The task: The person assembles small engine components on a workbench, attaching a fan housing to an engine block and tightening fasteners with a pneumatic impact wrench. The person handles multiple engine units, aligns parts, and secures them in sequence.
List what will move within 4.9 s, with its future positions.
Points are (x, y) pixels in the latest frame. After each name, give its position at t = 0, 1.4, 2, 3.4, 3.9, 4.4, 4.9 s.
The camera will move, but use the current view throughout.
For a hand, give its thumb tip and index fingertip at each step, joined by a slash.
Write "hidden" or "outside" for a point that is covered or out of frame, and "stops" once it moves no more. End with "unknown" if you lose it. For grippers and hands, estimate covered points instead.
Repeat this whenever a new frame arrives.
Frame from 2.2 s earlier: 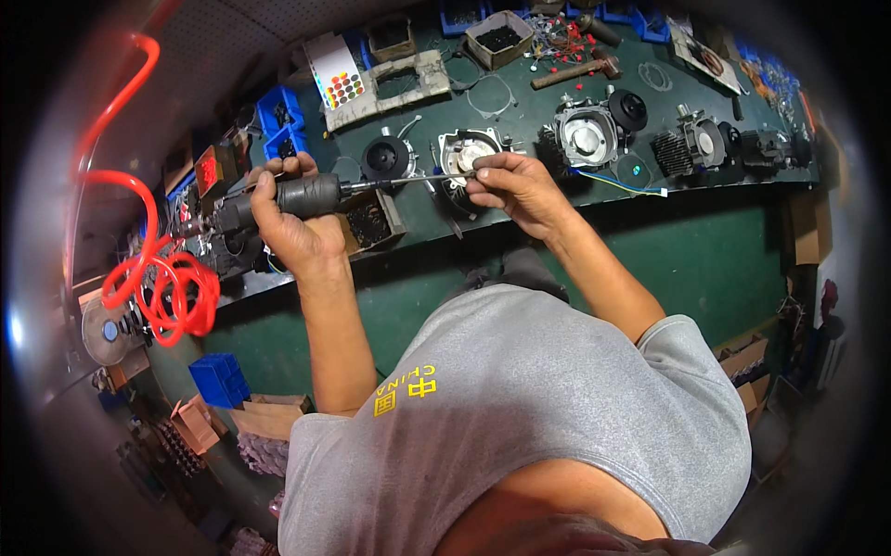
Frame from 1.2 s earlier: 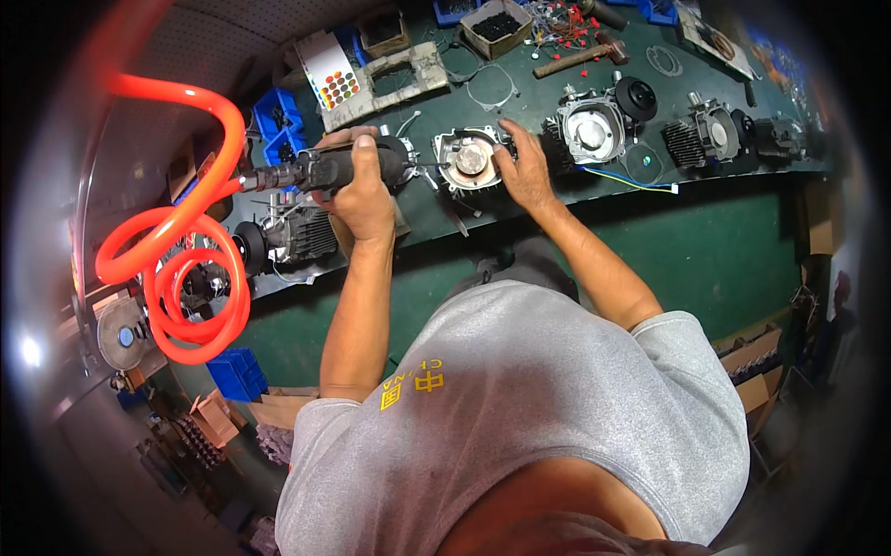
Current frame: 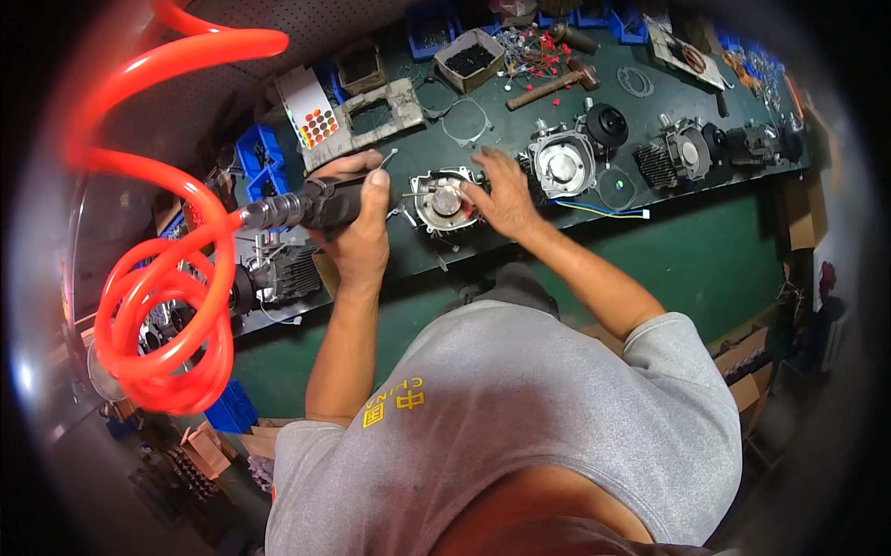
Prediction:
pneumatic driver with red coiled hose: (338, 203) (284, 246) (298, 260) (420, 242) (440, 227) (436, 222) (432, 220)
left hand: (379, 173)/(355, 161) (274, 225)/(263, 212) (283, 236)/(280, 226) (467, 205)/(441, 198) (482, 194)/(462, 190) stops
right hand: (473, 185)/(480, 154) (476, 160)/(474, 152) (483, 218)/(477, 207) (481, 185)/(472, 170) stops

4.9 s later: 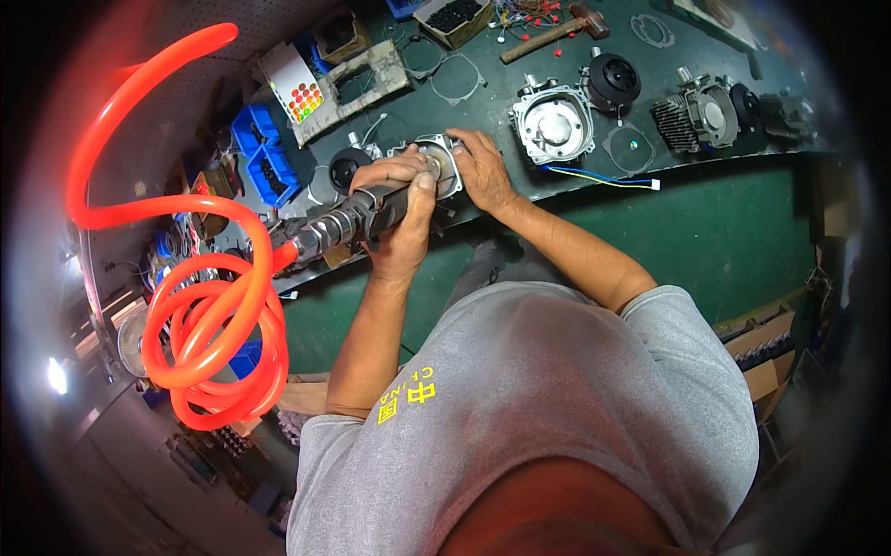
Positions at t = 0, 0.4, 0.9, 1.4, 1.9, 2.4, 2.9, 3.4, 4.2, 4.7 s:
pneumatic driver with red coiled hose: (376, 211) (362, 213) (300, 275) (286, 280) (278, 276) (285, 273) (280, 272) (312, 253) (367, 237) (356, 233)
left hand: (430, 176)/(404, 170) (410, 184)/(380, 167) (330, 246)/(301, 234) (313, 251)/(293, 238) (284, 252)/(274, 238) (279, 256)/(271, 242) (280, 248)/(271, 237) (336, 223)/(315, 214) (410, 199)/(387, 199) (398, 202)/(377, 195)
right hand: (457, 149)/(452, 133) (486, 141)/(481, 123) (498, 155)/(507, 151) (505, 163)/(514, 157) (470, 189)/(460, 184) (464, 189)/(454, 182) (453, 192)/(450, 189) (455, 156)/(459, 128) (459, 160)/(457, 140) (454, 159)/(455, 135)

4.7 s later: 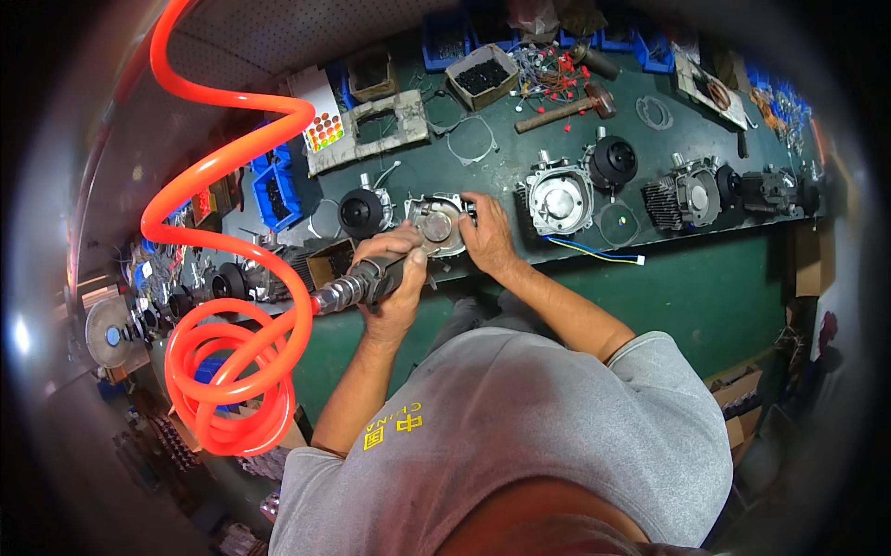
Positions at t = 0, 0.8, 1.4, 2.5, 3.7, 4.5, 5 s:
pneumatic driver with red coiled hose: (379, 275) (306, 306) (276, 286) (275, 287) (328, 240) (302, 258) (305, 267)
left hand: (421, 253)/(405, 244) (325, 287)/(310, 274) (269, 266)/(265, 250) (261, 266)/(265, 256) (350, 210)/(336, 200) (304, 235)/(295, 222) (312, 240)/(301, 224)
right hand: (463, 218)/(467, 196) (506, 153)/(498, 146) (444, 125)/(443, 118) (459, 232)/(449, 224) (459, 219)/(463, 191) (453, 217)/(452, 205) (450, 230)/(442, 216)

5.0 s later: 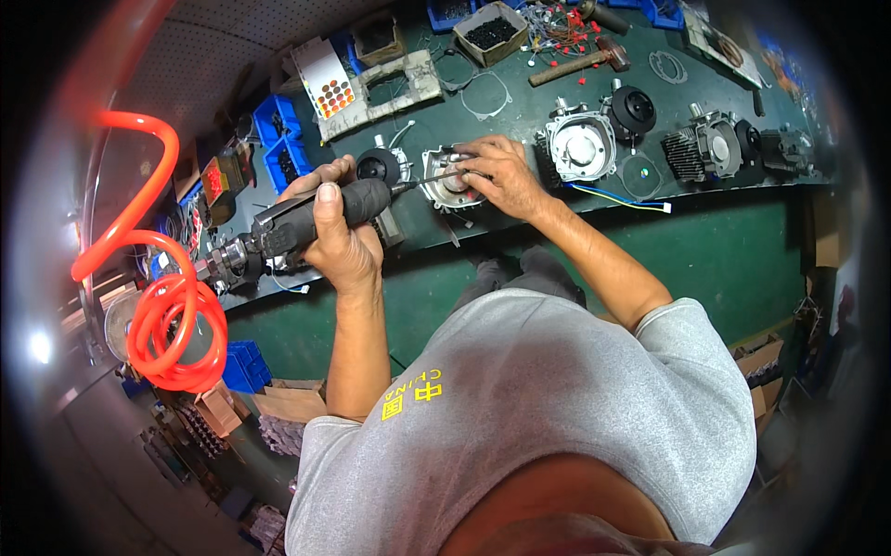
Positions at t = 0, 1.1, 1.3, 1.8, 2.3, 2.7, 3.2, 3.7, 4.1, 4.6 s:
pneumatic driver with red coiled hose: (320, 217) (383, 141) (392, 125) (393, 119) (394, 130) (390, 142) (340, 65) (451, 75) (447, 83) (463, 77)
left hand: (326, 188)/(314, 174) (425, 123)/(408, 111) (434, 111)/(419, 100) (439, 109)/(427, 103) (435, 116)/(416, 105) (428, 124)/(412, 115) (366, 37)/(360, 30) (434, 52)/(439, 57) (438, 68)/(439, 73) (367, 173)/(357, 172)
right hand: (470, 181)/(461, 167) (478, 171)/(479, 142) (477, 172)/(477, 144) (476, 173)/(476, 144) (475, 175)/(475, 146) (472, 173)/(474, 144) (485, 175)/(492, 139) (646, 111)/(662, 97) (642, 105)/(654, 100) (638, 85)/(644, 68)

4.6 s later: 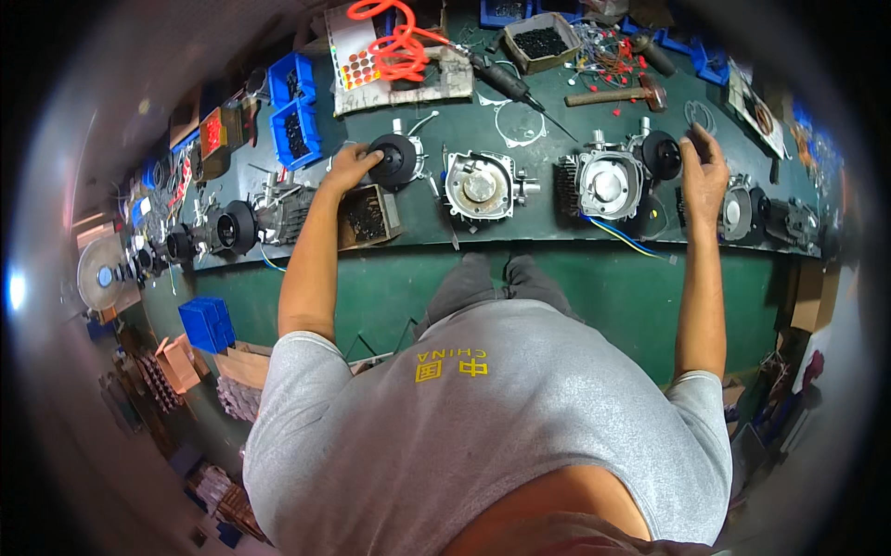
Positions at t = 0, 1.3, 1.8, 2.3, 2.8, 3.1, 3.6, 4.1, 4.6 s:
finned aluminium engine block: (479, 186) (479, 186) (483, 179) (489, 181) (505, 185) (506, 186) (501, 175) (501, 179) (488, 185)
black fan with metal housing: (394, 160) (377, 167) (359, 175) (406, 170) (462, 171) (464, 168) (478, 181) (479, 182) (477, 173)
left hand: (381, 154)/(368, 150) (340, 158)/(354, 150) (324, 170)/(336, 163) (380, 160)/(391, 156) (459, 158)/(455, 167) (464, 157)/(459, 161) (459, 216)/(502, 158) (458, 221)/(500, 149) (461, 166)/(461, 155)
right hand: (680, 140)/(689, 125) (517, 200)/(530, 180) (453, 203)/(451, 178) (490, 213)/(490, 192) (500, 222)/(515, 204) (496, 223)/(521, 197) (479, 199)/(519, 162) (480, 199)/(521, 162) (540, 172)/(537, 163)

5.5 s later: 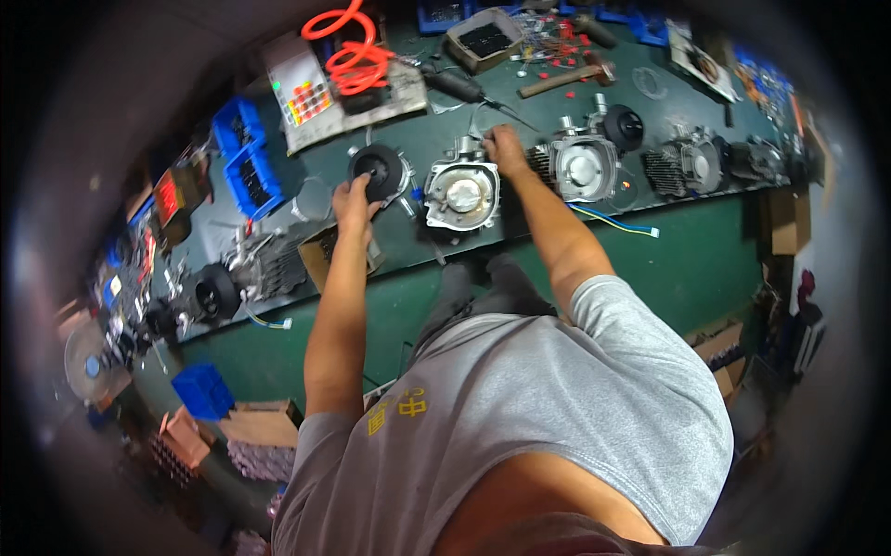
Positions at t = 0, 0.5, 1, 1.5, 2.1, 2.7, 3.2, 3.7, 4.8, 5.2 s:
black fan with metal housing: (377, 172) (378, 174) (377, 174) (377, 174) (377, 174) (377, 174) (378, 173) (369, 169) (456, 198) (462, 191)
thin grey ring gasket: (491, 122) (475, 124) (456, 158) (449, 178) (459, 187) (459, 190) (459, 190) (459, 190) hidden hidden
left hand: (362, 174)/(360, 178) (366, 178)/(347, 168) (426, 186)/(425, 184) (413, 211)/(408, 200) (427, 212)/(422, 204) (430, 213)/(422, 207) (373, 181)/(350, 181) (353, 161)/(350, 159) (424, 171)/(430, 154) (432, 161)/(435, 150)
right hand: (481, 141)/(484, 137) (487, 132)/(490, 126) (485, 200)/(485, 183) (501, 214)/(497, 207) (485, 228)/(494, 215) (486, 225)/(494, 217) (485, 225)/(493, 218) (487, 223)/(496, 216) (476, 224)/(485, 218) (476, 225)/(486, 218)

